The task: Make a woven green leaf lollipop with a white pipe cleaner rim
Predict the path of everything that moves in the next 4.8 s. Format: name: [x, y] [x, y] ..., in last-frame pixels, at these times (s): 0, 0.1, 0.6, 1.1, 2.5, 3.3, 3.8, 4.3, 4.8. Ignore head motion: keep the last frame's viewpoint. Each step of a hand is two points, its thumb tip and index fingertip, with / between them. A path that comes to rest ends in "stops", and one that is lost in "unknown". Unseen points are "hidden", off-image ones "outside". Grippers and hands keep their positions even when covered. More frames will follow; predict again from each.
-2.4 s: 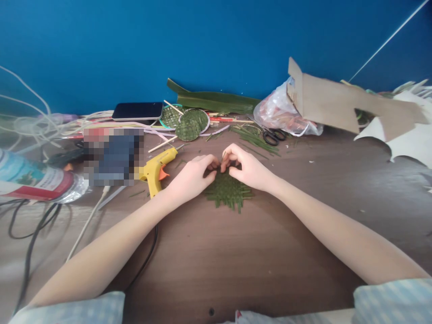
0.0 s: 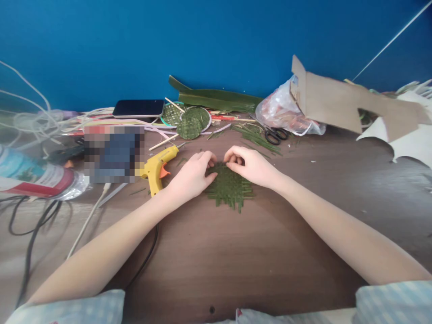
left hand: [212, 175]/[214, 167] [212, 175]/[214, 167] [212, 175]/[215, 164] [212, 174]/[223, 169] [211, 174]/[221, 170] [212, 175]/[220, 171] [212, 175]/[228, 157] [213, 175]/[227, 149] [214, 175]/[228, 149]
right hand: [229, 165]/[227, 165] [231, 165]/[229, 164] [233, 169]/[229, 167] [232, 168]/[231, 165] [234, 156]/[229, 156] [232, 171]/[230, 169] [234, 167]/[229, 169] [230, 167]/[231, 168] [231, 164]/[233, 166]

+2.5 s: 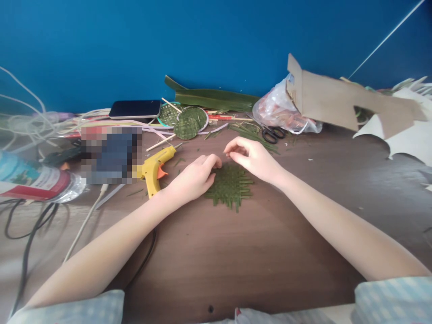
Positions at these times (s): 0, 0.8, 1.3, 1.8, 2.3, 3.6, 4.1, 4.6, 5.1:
left hand: [209, 174]/[218, 170] [210, 175]/[217, 170] [210, 175]/[225, 156] [210, 175]/[224, 149] [211, 175]/[225, 149] [209, 175]/[226, 156] [209, 175]/[228, 158] [220, 181]/[227, 166] [220, 180]/[229, 171]
right hand: [231, 156]/[226, 155] [230, 171]/[227, 168] [231, 166]/[227, 169] [227, 166]/[228, 167] [229, 164]/[231, 166] [231, 168]/[229, 169] [236, 169]/[231, 170] [235, 169]/[237, 166] [233, 166]/[233, 161]

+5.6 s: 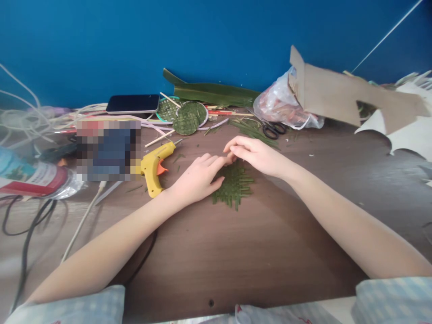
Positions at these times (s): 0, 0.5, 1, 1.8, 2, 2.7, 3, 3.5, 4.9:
right hand: [232, 150]/[226, 155] [235, 164]/[235, 163] [235, 168]/[232, 164] [235, 168]/[233, 163] [233, 165]/[234, 164] [234, 165]/[230, 165] [234, 165]/[232, 166] [234, 165]/[231, 165] [235, 165]/[234, 170]

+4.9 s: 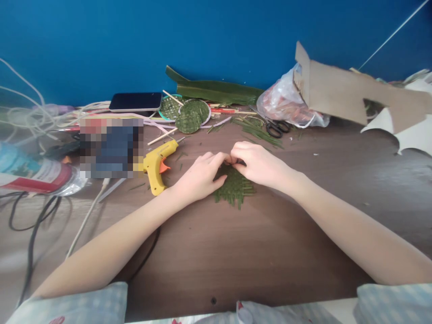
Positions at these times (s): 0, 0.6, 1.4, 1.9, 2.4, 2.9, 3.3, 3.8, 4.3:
left hand: [222, 175]/[229, 166] [222, 176]/[229, 164] [222, 176]/[231, 156] [221, 177]/[229, 162] [223, 176]/[231, 166] [223, 176]/[230, 168] [222, 176]/[229, 165] stops
right hand: [238, 164]/[237, 169] [242, 164]/[237, 169] [238, 164]/[235, 154] [235, 159]/[232, 159] [237, 160]/[233, 159] [239, 160]/[236, 162] [240, 163]/[238, 164] stops

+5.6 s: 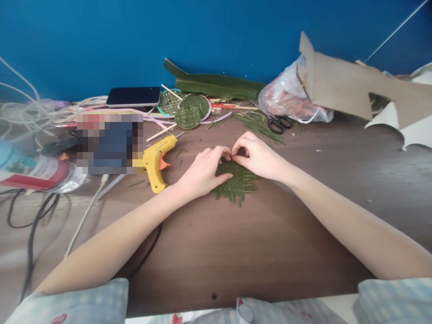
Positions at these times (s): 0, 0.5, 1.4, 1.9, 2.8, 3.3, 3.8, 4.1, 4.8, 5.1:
left hand: [228, 176]/[230, 160] [224, 175]/[228, 154] [226, 173]/[239, 161] [224, 172]/[231, 164] [221, 172]/[229, 163] [221, 172]/[229, 163] [221, 171]/[229, 163] [221, 172]/[228, 162] [221, 171]/[229, 162] [221, 171]/[232, 161]
right hand: [235, 157]/[234, 158] [242, 154]/[250, 159] [233, 151]/[238, 158] [241, 147]/[237, 152] [241, 157]/[235, 158] [238, 157]/[237, 159] [241, 154]/[235, 155] [239, 156]/[236, 157] [235, 160]/[237, 155] [242, 159]/[238, 151]

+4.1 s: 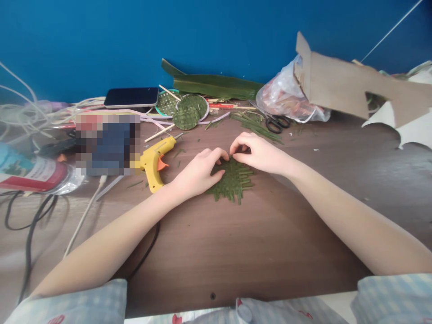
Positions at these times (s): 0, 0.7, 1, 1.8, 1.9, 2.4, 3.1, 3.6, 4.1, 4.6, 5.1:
right hand: [236, 156]/[233, 157] [233, 160]/[234, 155] [239, 159]/[235, 151] [237, 150]/[234, 150] [233, 144]/[233, 150] [235, 157]/[239, 157] [239, 157]/[239, 154] [236, 155]/[233, 152] [239, 165]/[237, 154] stops

